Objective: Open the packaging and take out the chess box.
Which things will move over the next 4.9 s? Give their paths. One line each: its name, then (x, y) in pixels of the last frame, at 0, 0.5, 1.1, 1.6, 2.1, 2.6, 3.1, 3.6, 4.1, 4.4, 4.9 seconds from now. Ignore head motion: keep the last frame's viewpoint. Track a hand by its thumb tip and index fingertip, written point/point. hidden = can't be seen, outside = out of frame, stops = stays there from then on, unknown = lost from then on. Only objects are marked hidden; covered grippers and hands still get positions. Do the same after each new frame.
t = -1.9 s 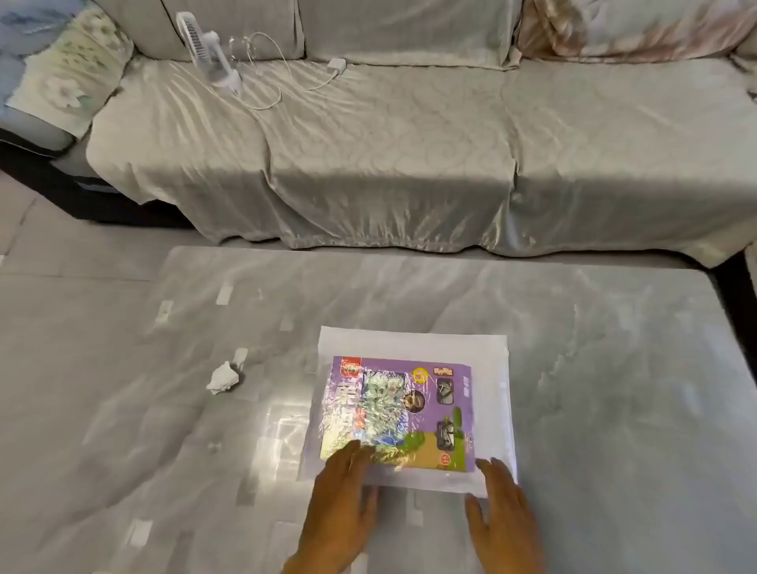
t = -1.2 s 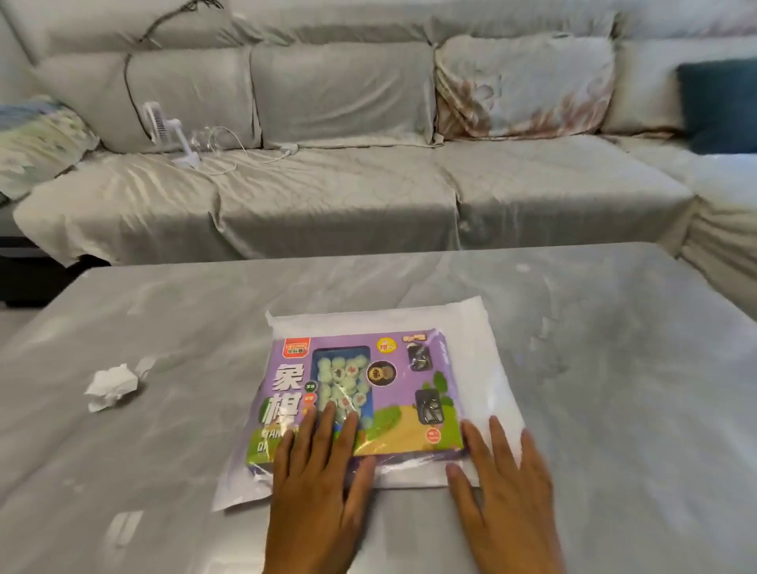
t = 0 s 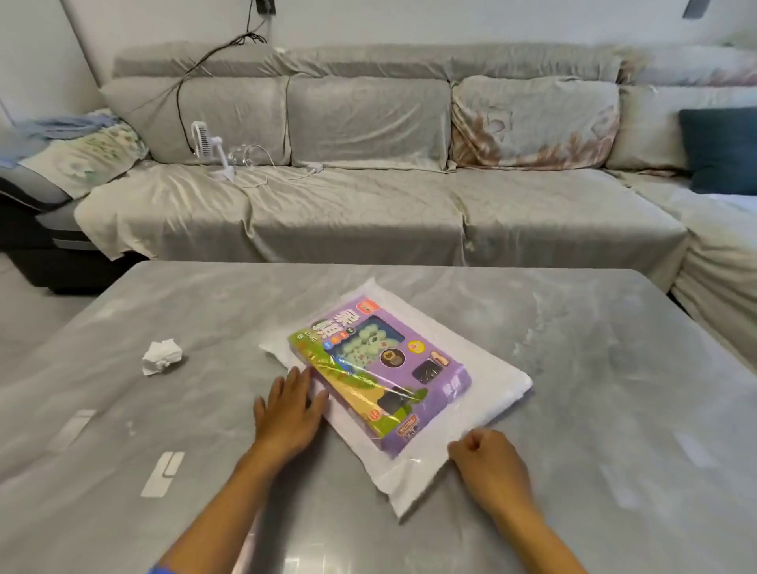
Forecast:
white and clear plastic bag: (396, 385) (393, 406) (389, 409) (392, 413) (398, 412) (395, 398) (396, 393) (396, 390) (398, 392) (416, 428) (419, 430)
purple cardboard chess box: (378, 369) (381, 393) (384, 398) (384, 398) (384, 398) (384, 398) (384, 398) (378, 379) (381, 380) (403, 425) (405, 432)
blue plastic chess case with pieces: (368, 344) (376, 363) (378, 367) (378, 367) (378, 367) (378, 367) (378, 367) (367, 355) (365, 353) (382, 400) (382, 412)
metal wire puzzle: (392, 402) (356, 429) (362, 440) (362, 440) (362, 440) (362, 440) (362, 440) (366, 418) (381, 415) (444, 463) (460, 461)
metal wire puzzle: (427, 372) (411, 421) (416, 431) (416, 431) (416, 431) (416, 431) (416, 431) (413, 398) (420, 390) (461, 416) (465, 402)
left hand: (321, 388)/(303, 365) outside/(396, 569) (508, 511)/(517, 524) (351, 545)/(354, 555) (421, 535)/(414, 509) (394, 499)/(399, 493) (406, 471)/(407, 469) (357, 468)/(349, 431) (377, 475)/(377, 442) (341, 446)/(335, 419) (277, 425)/(274, 445)
right hand: (450, 451)/(461, 472) (535, 491)/(548, 479) (506, 492)/(511, 523) (516, 480)/(518, 512) (505, 508)/(506, 503) (516, 504)/(516, 526) (404, 468)/(404, 447) (385, 401)/(398, 403) (396, 405)/(409, 408) (465, 451)/(470, 447) (479, 430)/(477, 424)

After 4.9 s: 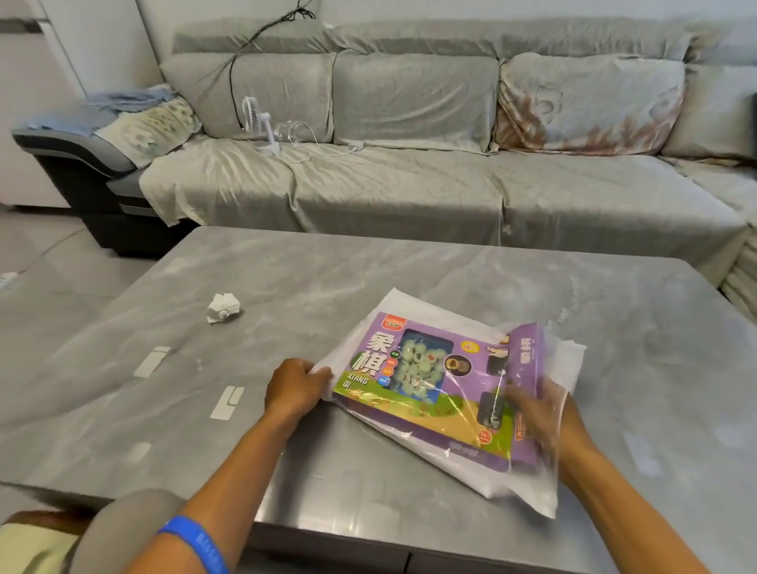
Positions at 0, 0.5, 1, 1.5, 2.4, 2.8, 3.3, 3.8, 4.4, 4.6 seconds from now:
white and clear plastic bag: (450, 391) (402, 391) (392, 392) (380, 372) (389, 392) (385, 388) (388, 390) (400, 402) (401, 377) (395, 375)
purple cardboard chess box: (440, 385) (427, 397) (454, 407) (435, 379) (463, 409) (464, 411) (471, 413) (477, 433) (449, 402) (439, 405)
blue plastic chess case with pieces: (419, 367) (406, 382) (432, 384) (417, 364) (445, 396) (446, 397) (453, 399) (452, 416) (439, 380) (426, 377)
metal wire puzzle: (491, 409) (479, 431) (501, 446) (492, 404) hidden hidden hidden hidden hidden hidden
metal wire puzzle: (498, 361) (486, 386) (517, 399) (498, 361) (522, 384) (533, 395) (542, 398) (552, 431) (522, 409) (512, 406)
left hand: (325, 371)/(322, 387) (313, 379)/(318, 359) (335, 381)/(344, 370) (326, 382)/(337, 365) (362, 413)/(364, 381) (362, 411)/(364, 383) (363, 409)/(366, 380) (368, 401)/(370, 378) (456, 414)/(434, 370) (497, 441)/(475, 399)
right hand: (509, 390)/(506, 386) (493, 416)/(492, 415) (519, 428)/(523, 425) (492, 380)/(491, 380) (527, 416)/(532, 406) (490, 476)/(506, 440) (500, 480)/(512, 449) (484, 511)/(494, 485) (456, 481)/(462, 463) (530, 435)/(536, 419)

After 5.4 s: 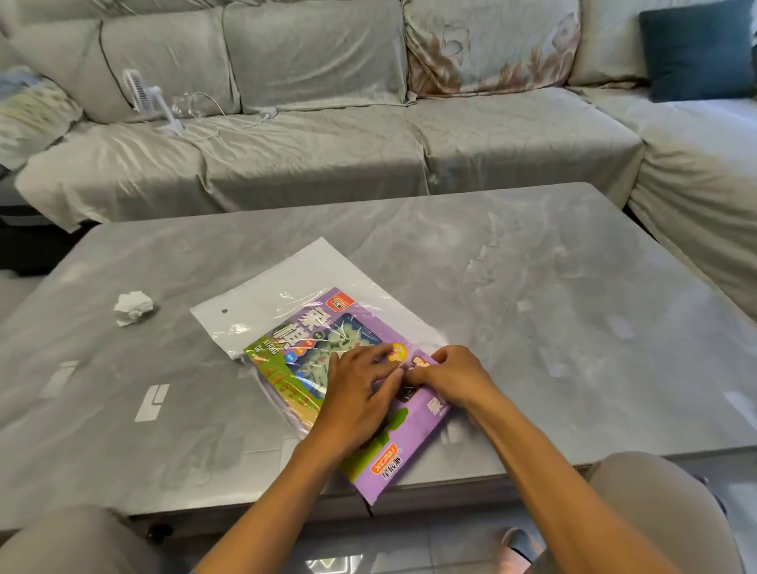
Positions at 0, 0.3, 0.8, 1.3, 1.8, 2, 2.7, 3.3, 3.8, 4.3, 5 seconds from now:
white and clear plastic bag: (313, 331) (302, 333) (302, 338) (296, 346) (300, 324) (279, 276) (201, 219) (200, 243) (185, 246) (160, 263) (160, 263)
purple cardboard chess box: (349, 388) (351, 394) (448, 390) (443, 397) (408, 359) (406, 345) (388, 340) (387, 341) (362, 344) (345, 343) (340, 353)
blue plastic chess case with pieces: (331, 353) (343, 343) (421, 368) (416, 373) (389, 336) (389, 324) (375, 326) (374, 327) (349, 337) (331, 340) (330, 347)
metal wire puzzle: hidden (367, 434) (501, 427) (490, 435) (450, 393) (450, 378) (448, 369) (449, 369) (428, 369) (411, 355) (408, 363)
metal wire puzzle: (409, 379) (405, 392) (513, 372) (504, 383) (469, 353) (465, 339) (447, 326) (447, 323) (423, 324) (403, 313) (465, 313)
left hand: (400, 365)/(408, 362) (341, 348)/(352, 343) (302, 359)/(302, 342) (256, 351)/(221, 342) (259, 343)/(264, 323) (228, 296)/(243, 273) (194, 252)/(176, 240) (179, 281)/(162, 263) (196, 289)/(187, 295) (303, 344)/(288, 313) (298, 354)/(285, 326)
right hand: (404, 376)/(423, 375) (409, 382)/(415, 368) (511, 362)/(491, 353) (497, 372)/(481, 362) (461, 340)/(451, 331) (457, 330)/(446, 317) (440, 319)/(417, 291) (439, 318)/(413, 292) (412, 317)/(389, 294) (413, 330)/(426, 329) (406, 348)/(418, 334)

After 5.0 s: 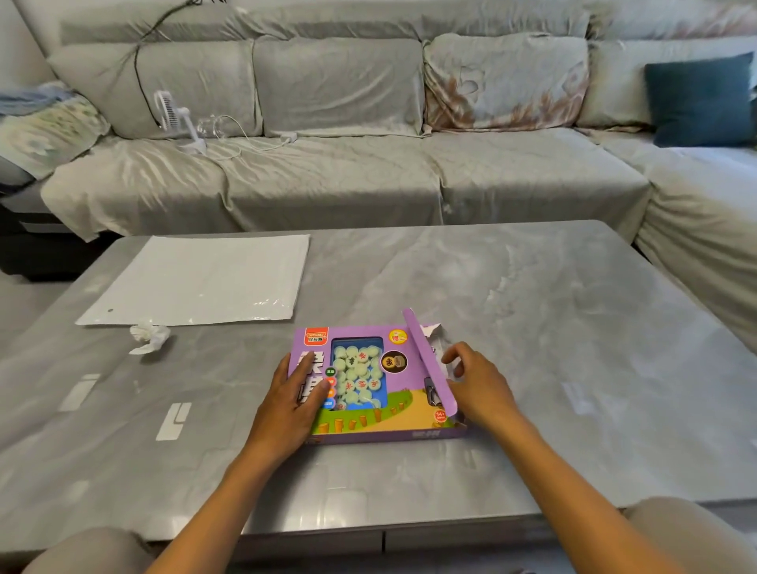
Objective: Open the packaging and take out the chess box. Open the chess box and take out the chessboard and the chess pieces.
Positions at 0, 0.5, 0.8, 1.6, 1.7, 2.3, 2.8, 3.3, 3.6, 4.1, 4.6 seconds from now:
purple cardboard chess box: (373, 381) (381, 380) (311, 382) (215, 248) (217, 250) (214, 270) stops
blue plastic chess case with pieces: (357, 373) (488, 372) (467, 372) (399, 367) (399, 367) (374, 372) (351, 376) stops
clear plastic packaging tray: (439, 349) (503, 376) (476, 380) (407, 376) (407, 376) (384, 380) (364, 385) stops
metal wire puzzle: (434, 393) hidden hidden hidden hidden (444, 387) (424, 393) (424, 392) (449, 360) hidden hidden
metal wire puzzle: (490, 345) (532, 347) (522, 347) (452, 339) (452, 339) (435, 345) (413, 349) (413, 349) (413, 349) (412, 348) hidden
left hand: (326, 379)/(312, 349) (314, 379)/(304, 352) (243, 384)/(235, 367) (219, 287)/(214, 275) (218, 287)/(217, 277) (326, 374)/(317, 351) (319, 393)/(310, 360) (318, 395)/(310, 362) (318, 395)/(310, 363) (316, 393)/(296, 359) (308, 394)/(294, 357)
right hand: (433, 378)/(444, 364) (556, 375)/(553, 353) (550, 372)/(548, 352) (475, 364)/(476, 341) (471, 361)/(472, 341) (452, 376)/(446, 352) (432, 380)/(425, 382) (417, 385)/(425, 397) (441, 350)/(428, 349) (413, 339)/(418, 346) (391, 340)/(417, 350)

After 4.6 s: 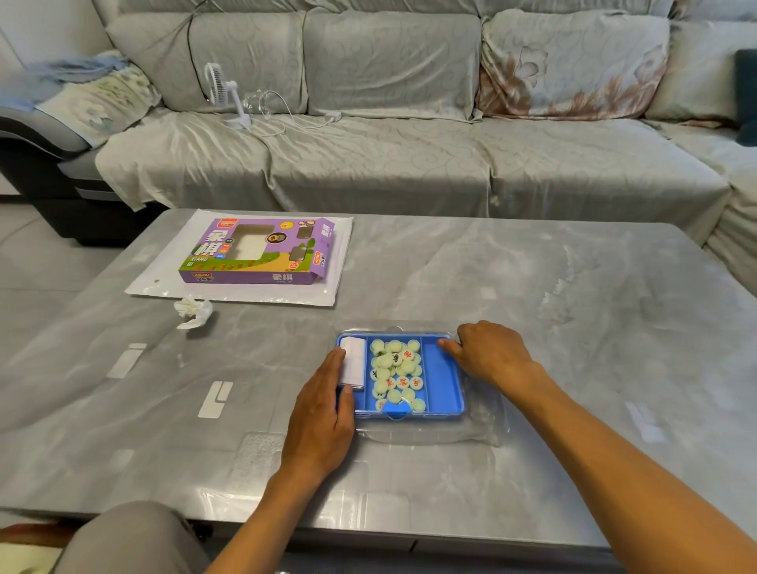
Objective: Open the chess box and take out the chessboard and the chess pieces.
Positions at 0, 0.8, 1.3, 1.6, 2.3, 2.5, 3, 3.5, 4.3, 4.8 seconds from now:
blue plastic chess case with pieces: (399, 375) (399, 375) (399, 375) (399, 375) (399, 375) (399, 375) (399, 375) (399, 375) (402, 370) (477, 316)
metal wire puzzle: hidden (521, 343) (497, 342) (481, 342) (447, 341) (371, 347) (295, 362) (259, 326) (250, 326) (250, 326)
metal wire puzzle: hidden hidden (468, 350) (463, 350) (447, 338) (375, 341) (288, 360) (275, 318) (289, 316) (289, 316)
left hand: (353, 388)/(338, 346) (354, 386)/(340, 347) (354, 388)/(341, 348) (354, 385)/(340, 348) (343, 376)/(338, 350) (311, 337)/(333, 331) (279, 342)/(303, 334) (256, 315)/(256, 316) (355, 360)/(348, 325) (372, 373)/(370, 369)
right hand: (439, 338)/(466, 351) (505, 331)/(516, 332) (492, 321)/(487, 338) (471, 345)/(476, 358) (430, 323)/(423, 327) (359, 319)/(342, 319) (324, 316)/(303, 307) (408, 347)/(393, 343) (375, 348)/(398, 328) (502, 304)/(504, 309)

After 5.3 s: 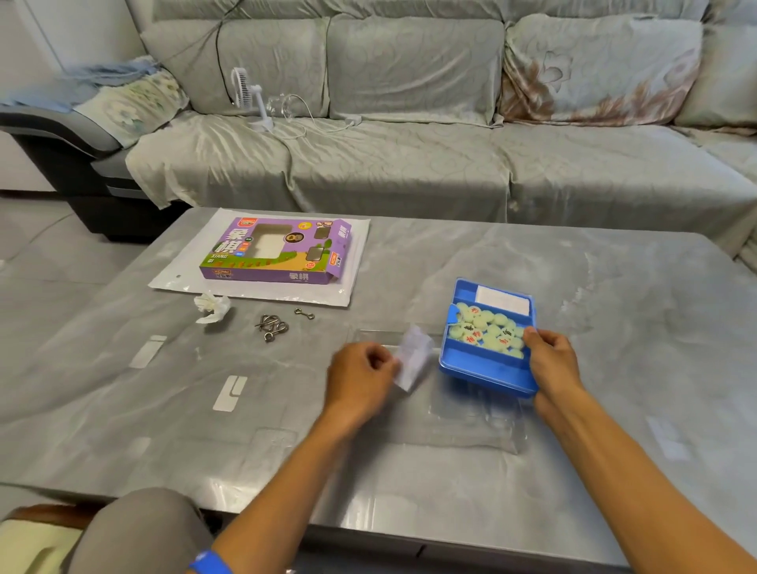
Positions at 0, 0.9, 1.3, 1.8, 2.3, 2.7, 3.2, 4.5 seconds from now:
blue plastic chess case with pieces: (490, 336) (480, 334) (444, 361) (441, 364) (457, 398) (475, 421) (452, 365) (456, 394)
clear plastic packaging tray: (435, 391) (330, 342) (278, 235) stops
small white printed card: (412, 357) (280, 334) stops
left hand: (380, 357)/(380, 362) (299, 349)/(285, 336) (218, 237)/(213, 238) (231, 250)/(225, 244) (419, 387)/(412, 362) (441, 435)/(440, 413) (432, 411)/(430, 365) (430, 427)/(431, 389)
right hand: (527, 328)/(531, 330) (512, 333)/(510, 335) (466, 341)/(467, 341) (471, 342)/(470, 353) (482, 413)/(485, 435) (477, 389)/(503, 368) (466, 422)/(473, 408) (455, 495)/(456, 451)

